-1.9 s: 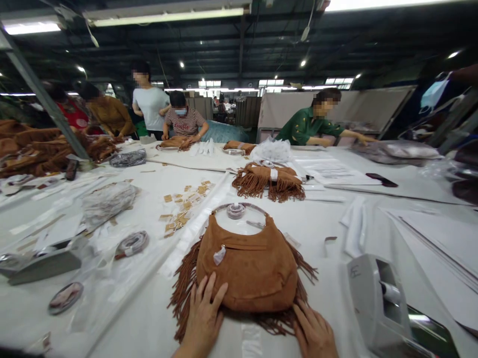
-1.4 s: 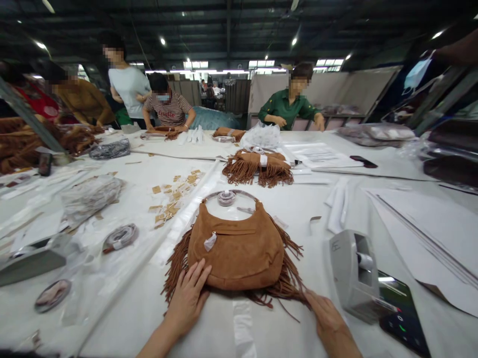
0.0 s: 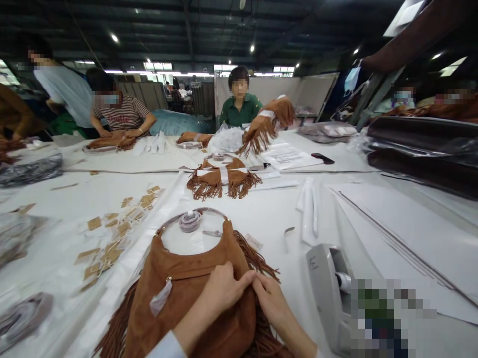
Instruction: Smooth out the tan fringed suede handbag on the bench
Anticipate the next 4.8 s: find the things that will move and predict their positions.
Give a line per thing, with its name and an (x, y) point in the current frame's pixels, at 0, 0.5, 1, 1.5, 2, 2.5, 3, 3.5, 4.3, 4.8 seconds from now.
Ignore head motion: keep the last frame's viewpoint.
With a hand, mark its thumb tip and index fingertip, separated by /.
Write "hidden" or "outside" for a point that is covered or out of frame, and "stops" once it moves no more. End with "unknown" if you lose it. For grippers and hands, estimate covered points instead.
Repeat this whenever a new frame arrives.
tan fringed suede handbag: (194, 298) (190, 294) (203, 282) (206, 280) (206, 286) (207, 297) (202, 295) (202, 290) (201, 296) (196, 300)
left hand: (241, 268)/(235, 278) (237, 276)/(232, 280) (234, 278)/(229, 283) (230, 278)/(228, 279) (240, 305)/(247, 286) (247, 299)/(248, 272) (131, 289)/(139, 289) (134, 305)/(138, 305) (157, 297)/(154, 309) (139, 304)/(138, 312)
right hand: (249, 273)/(248, 289) (232, 282)/(243, 300) (229, 289)/(237, 297) (234, 291)/(236, 295) (261, 284)/(260, 289) (250, 266)/(255, 261) (247, 262)/(254, 257) (138, 299)/(150, 309) (162, 297)/(160, 303) (242, 270)/(242, 273)

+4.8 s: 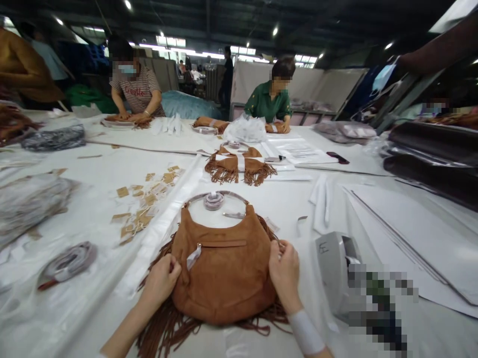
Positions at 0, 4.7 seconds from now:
left hand: (172, 265)/(172, 271) (218, 286)/(226, 269)
right hand: (266, 247)/(263, 251) outside/(395, 311)

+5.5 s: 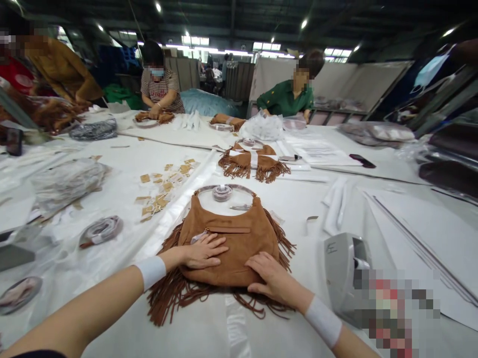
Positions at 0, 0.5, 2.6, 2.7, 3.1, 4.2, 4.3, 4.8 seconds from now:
left hand: (221, 261)/(228, 248) (218, 262)/(209, 268) (217, 279)/(226, 277) (215, 278)/(222, 277) (199, 283)/(195, 271) (209, 262)/(201, 254) (202, 271)/(194, 258) (191, 258)/(192, 252)
right hand: (249, 287)/(245, 268) (251, 279)/(257, 268) (248, 280)/(235, 275) (253, 285)/(240, 282) (251, 276)/(254, 276) (232, 260)/(233, 260) (234, 261)/(234, 267) (241, 257)/(229, 257)

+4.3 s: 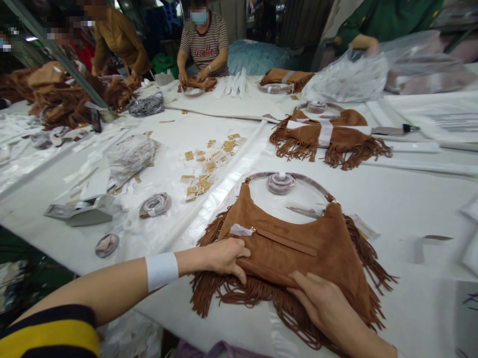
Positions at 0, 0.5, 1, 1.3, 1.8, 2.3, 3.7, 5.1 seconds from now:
tan fringed suede handbag: (288, 257) (285, 256) (283, 254) (282, 258) (280, 267) (279, 268) (281, 272) (285, 278)
left hand: (250, 282)/(240, 263) (236, 258)/(237, 253) (262, 280)/(270, 271) (259, 284)/(266, 283) (267, 303)/(265, 291) (267, 288)/(263, 287) (251, 277)/(264, 285) (257, 293)/(277, 296)
right hand: (293, 283)/(291, 288) (303, 280)/(284, 273) (303, 289)/(285, 282) (295, 315)/(286, 294) (300, 315)/(283, 303) (314, 324)/(330, 323) outside/(391, 353) (307, 354)/(288, 311)

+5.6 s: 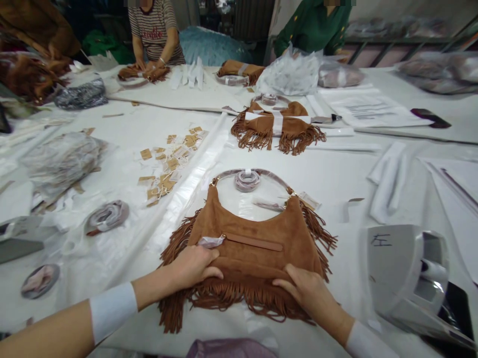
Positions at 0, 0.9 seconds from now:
left hand: (223, 274)/(212, 264) (226, 251)/(213, 256)
right hand: (276, 280)/(286, 280) (276, 260)/(283, 263)

